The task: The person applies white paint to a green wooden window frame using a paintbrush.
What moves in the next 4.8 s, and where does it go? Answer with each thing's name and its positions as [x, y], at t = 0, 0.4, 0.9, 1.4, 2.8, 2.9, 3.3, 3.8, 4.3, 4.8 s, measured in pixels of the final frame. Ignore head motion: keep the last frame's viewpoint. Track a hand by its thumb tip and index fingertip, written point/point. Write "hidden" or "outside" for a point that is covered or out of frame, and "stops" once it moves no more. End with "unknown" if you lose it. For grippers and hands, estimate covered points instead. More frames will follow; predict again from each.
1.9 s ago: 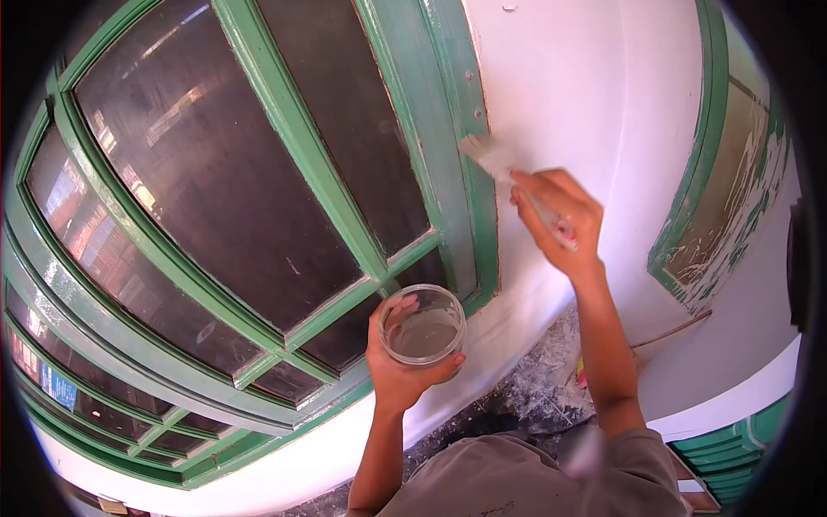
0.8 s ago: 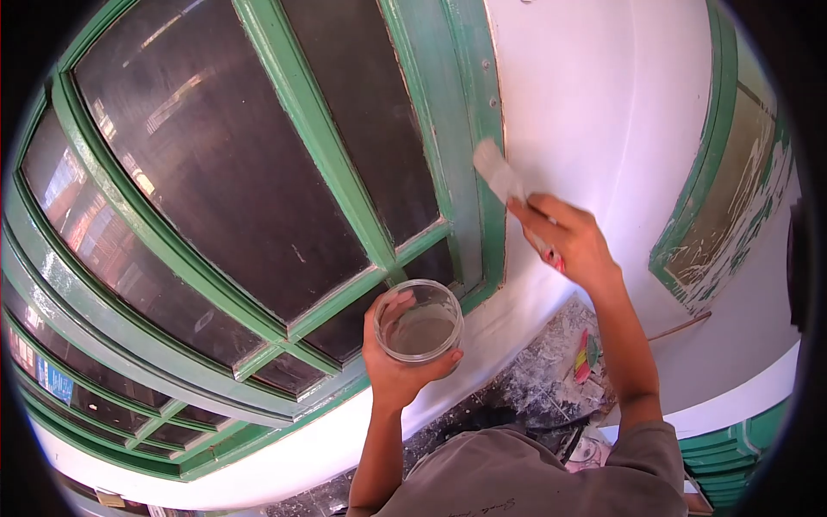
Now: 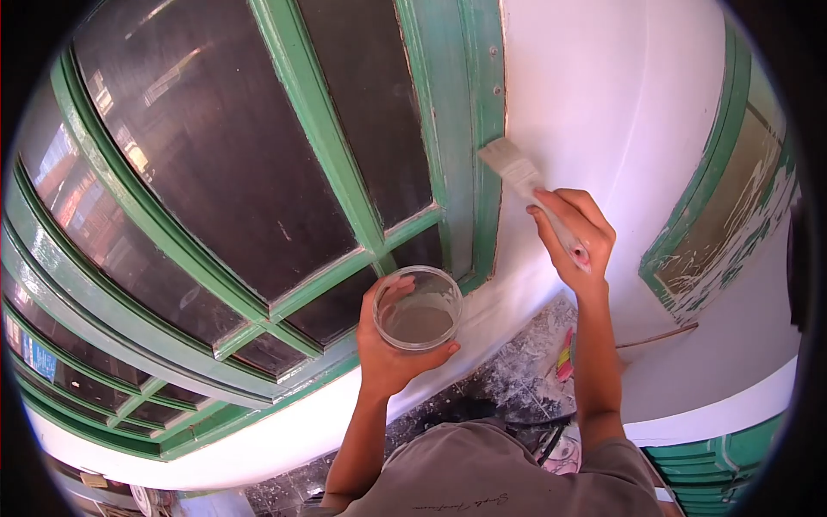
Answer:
clear plastic paint cup: [417, 309] [419, 311] [414, 318] [408, 326] [400, 328] [395, 328] [403, 323] [408, 324] [397, 325] [397, 327]
white paintbrush: [534, 196] [505, 266] [501, 286] [505, 254] [506, 273] [503, 260] [514, 246] [505, 274] [523, 131] [551, 62]
right hand: [537, 213]/[537, 192] [506, 278]/[503, 264] [503, 295]/[499, 285] [508, 254]/[502, 248] [505, 275]/[501, 268] [503, 262]/[498, 255] [516, 258]/[517, 242] [507, 279]/[501, 270] [523, 131]/[515, 127] [548, 68]/[543, 46]

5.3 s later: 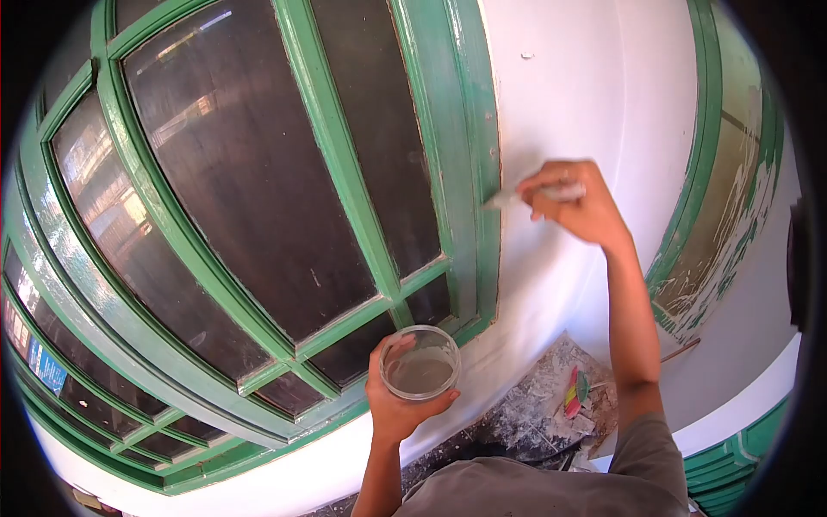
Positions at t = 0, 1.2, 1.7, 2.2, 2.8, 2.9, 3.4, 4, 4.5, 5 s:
white paintbrush: [532, 195] outside outside outside [500, 2] [510, 23] outside [529, 103] outside [518, 55]
right hand: [532, 195]/[523, 192] outside outside outside [506, 14]/[492, 3] [518, 39]/[499, 25] outside [541, 120]/[519, 108] outside [524, 72]/[505, 58]

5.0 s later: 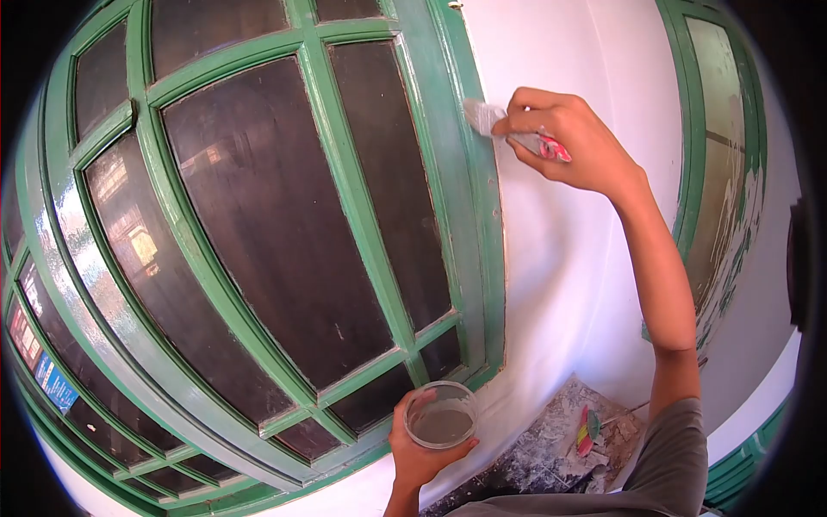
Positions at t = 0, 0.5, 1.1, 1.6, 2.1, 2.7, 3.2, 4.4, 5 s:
clear plastic paint cup: [441, 415] [440, 408] [436, 397] [448, 404] [433, 401] [440, 398] [442, 402] [440, 410] [438, 409]
white paintbrush: [514, 129] outside outside outside outside outside outside [493, 20] [510, 25]
left hand: [476, 438]/[423, 391] [476, 431]/[421, 385] [467, 417]/[415, 374] [477, 424]/[428, 378] [465, 422]/[412, 378] [471, 418]/[418, 374] [473, 423]/[423, 376] [473, 433]/[420, 386] [468, 431]/[417, 384]
right hand: [520, 144]/[503, 133] outside outside outside outside outside [482, 2]/outside [491, 22]/[487, 20] [507, 22]/[499, 19]

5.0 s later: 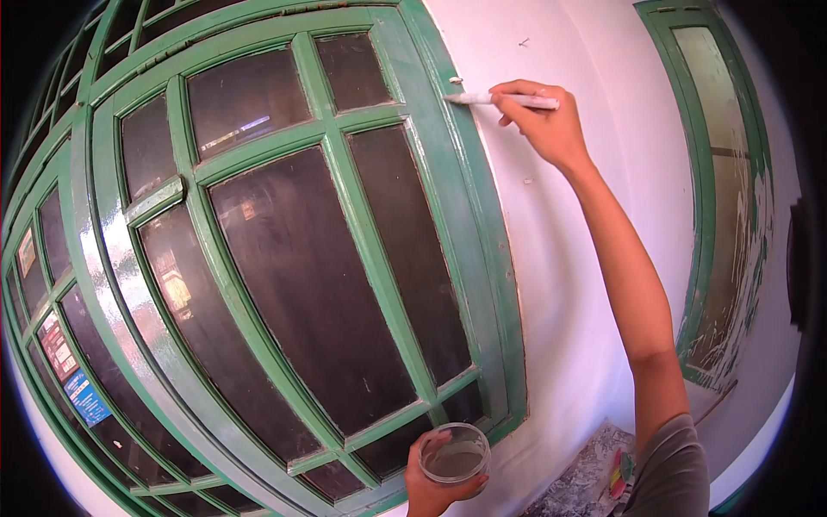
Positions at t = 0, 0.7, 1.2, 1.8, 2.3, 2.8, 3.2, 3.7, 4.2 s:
clear plastic paint cup: [455, 454] [456, 452] [451, 454] [441, 455] [439, 454] [434, 452] [435, 452] [434, 453] [441, 454]
white paintbrush: [500, 100] [479, 101] [476, 97] [478, 117] [485, 106] [475, 48] [472, 26] [449, 1] [463, 51]
left hand: [482, 474]/[437, 432] [488, 475]/[436, 430] [486, 477]/[434, 433] [475, 477]/[423, 436] [473, 476]/[419, 432] [467, 474]/[414, 430] [473, 477]/[417, 430] [467, 477]/[415, 433] [471, 473]/[422, 432]
right hand: [496, 99]/[490, 95] [478, 103]/[477, 90] [475, 99]/[476, 99] [475, 118]/[474, 113] [481, 105]/[479, 102] [471, 41]/[474, 47] [476, 15]/[478, 27] outside/[443, 4] [462, 47]/[464, 51]

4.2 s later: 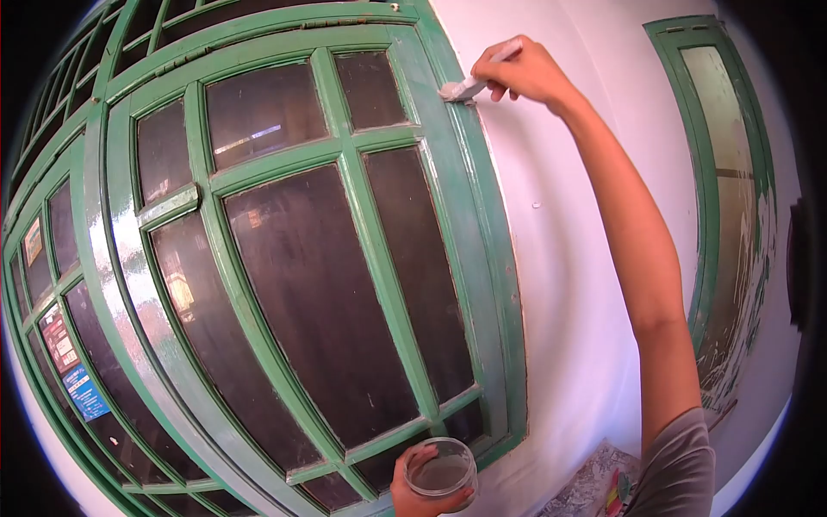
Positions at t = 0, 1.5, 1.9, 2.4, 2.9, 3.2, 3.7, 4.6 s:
clear plastic paint cup: [441, 469] [442, 479] [440, 483] [435, 486] [432, 488] [427, 491] [429, 490] outside
white paintbrush: [479, 75] [535, 263] [540, 365] [538, 426] [533, 449] [532, 461] [524, 475] [554, 484]
left hand: [470, 489]/[423, 447] [472, 507]/[431, 455] [474, 510]/[425, 455] [466, 508]/[418, 460] [464, 509]/[416, 463] [460, 516]/[407, 465] [459, 513]/[408, 462] outside/[379, 514]
right hand: [478, 71]/[480, 75] [533, 267]/[529, 256] [543, 372]/[540, 362] [540, 430]/[539, 421] [534, 452]/[535, 446] [531, 461]/[531, 458] [525, 473]/[522, 471] [568, 483]/[563, 479]

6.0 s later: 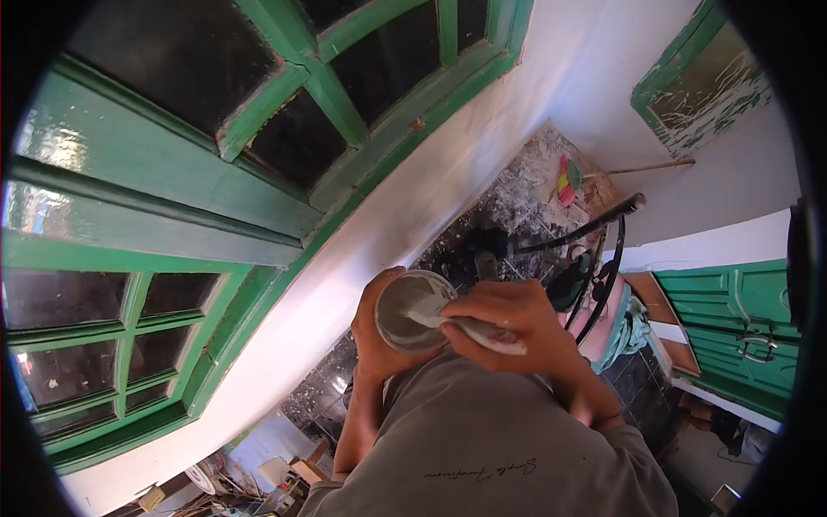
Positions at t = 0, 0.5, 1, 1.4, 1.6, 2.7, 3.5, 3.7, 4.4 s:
clear plastic paint cup: [416, 311] [406, 307] [414, 290] [442, 285] [464, 291] [452, 296] [425, 286] [411, 283] [357, 264]
white paintbrush: [463, 324] [450, 320] [445, 295] [467, 308] [499, 307] [516, 297] [491, 259] [487, 253] [443, 220]
left hand: [447, 334]/[396, 271] [439, 331]/[386, 267] [444, 318]/[394, 247] [468, 312]/[420, 248] [494, 312]/[439, 247] [487, 319]/[417, 263] [461, 306]/[381, 255] [453, 303]/[369, 253] [415, 277]/[310, 237]
right hand: [453, 330]/[452, 315] [440, 325]/[438, 306] [435, 302]/[435, 285] [454, 319]/[460, 304] [483, 320]/[490, 304] [513, 293]/[505, 281] [507, 240]/[519, 242] [498, 237]/[492, 231] [459, 202]/[436, 194]

